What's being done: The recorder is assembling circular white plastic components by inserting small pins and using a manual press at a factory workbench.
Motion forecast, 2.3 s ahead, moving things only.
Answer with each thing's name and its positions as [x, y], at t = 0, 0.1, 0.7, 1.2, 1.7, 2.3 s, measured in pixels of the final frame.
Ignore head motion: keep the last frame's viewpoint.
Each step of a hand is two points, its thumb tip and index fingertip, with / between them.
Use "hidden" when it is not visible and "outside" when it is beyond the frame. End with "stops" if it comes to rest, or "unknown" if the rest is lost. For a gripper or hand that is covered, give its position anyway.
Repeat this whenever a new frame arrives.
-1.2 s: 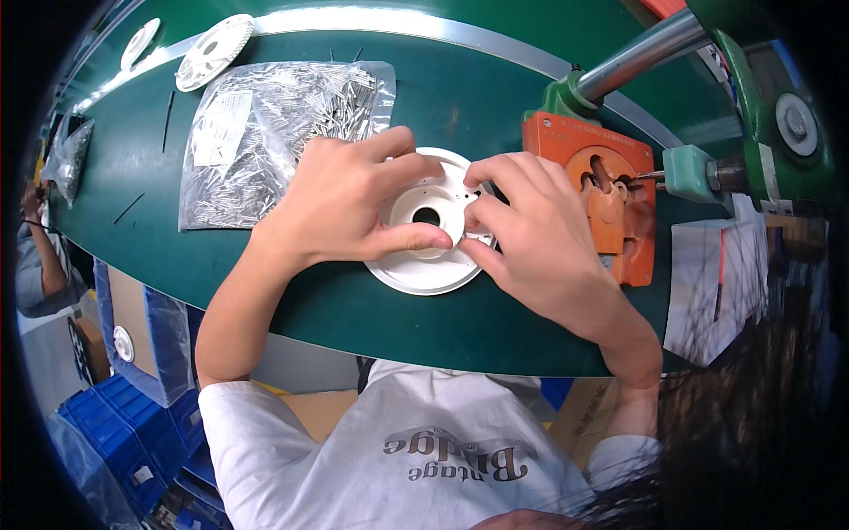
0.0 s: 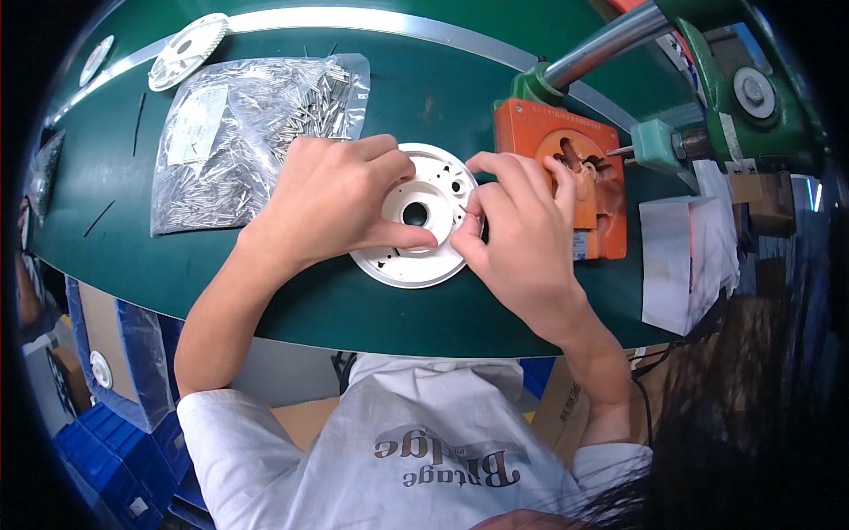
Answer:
left hand: [422, 228]/[399, 173] [431, 225]/[410, 173] [418, 211]/[413, 206] [393, 213]/[403, 187] [398, 219]/[408, 190] [395, 198]/[402, 172]
right hand: [474, 212]/[481, 207] [480, 207]/[492, 196] [453, 193]/[456, 185] [467, 179]/[469, 171] [459, 190]/[461, 185] [455, 195]/[457, 191]

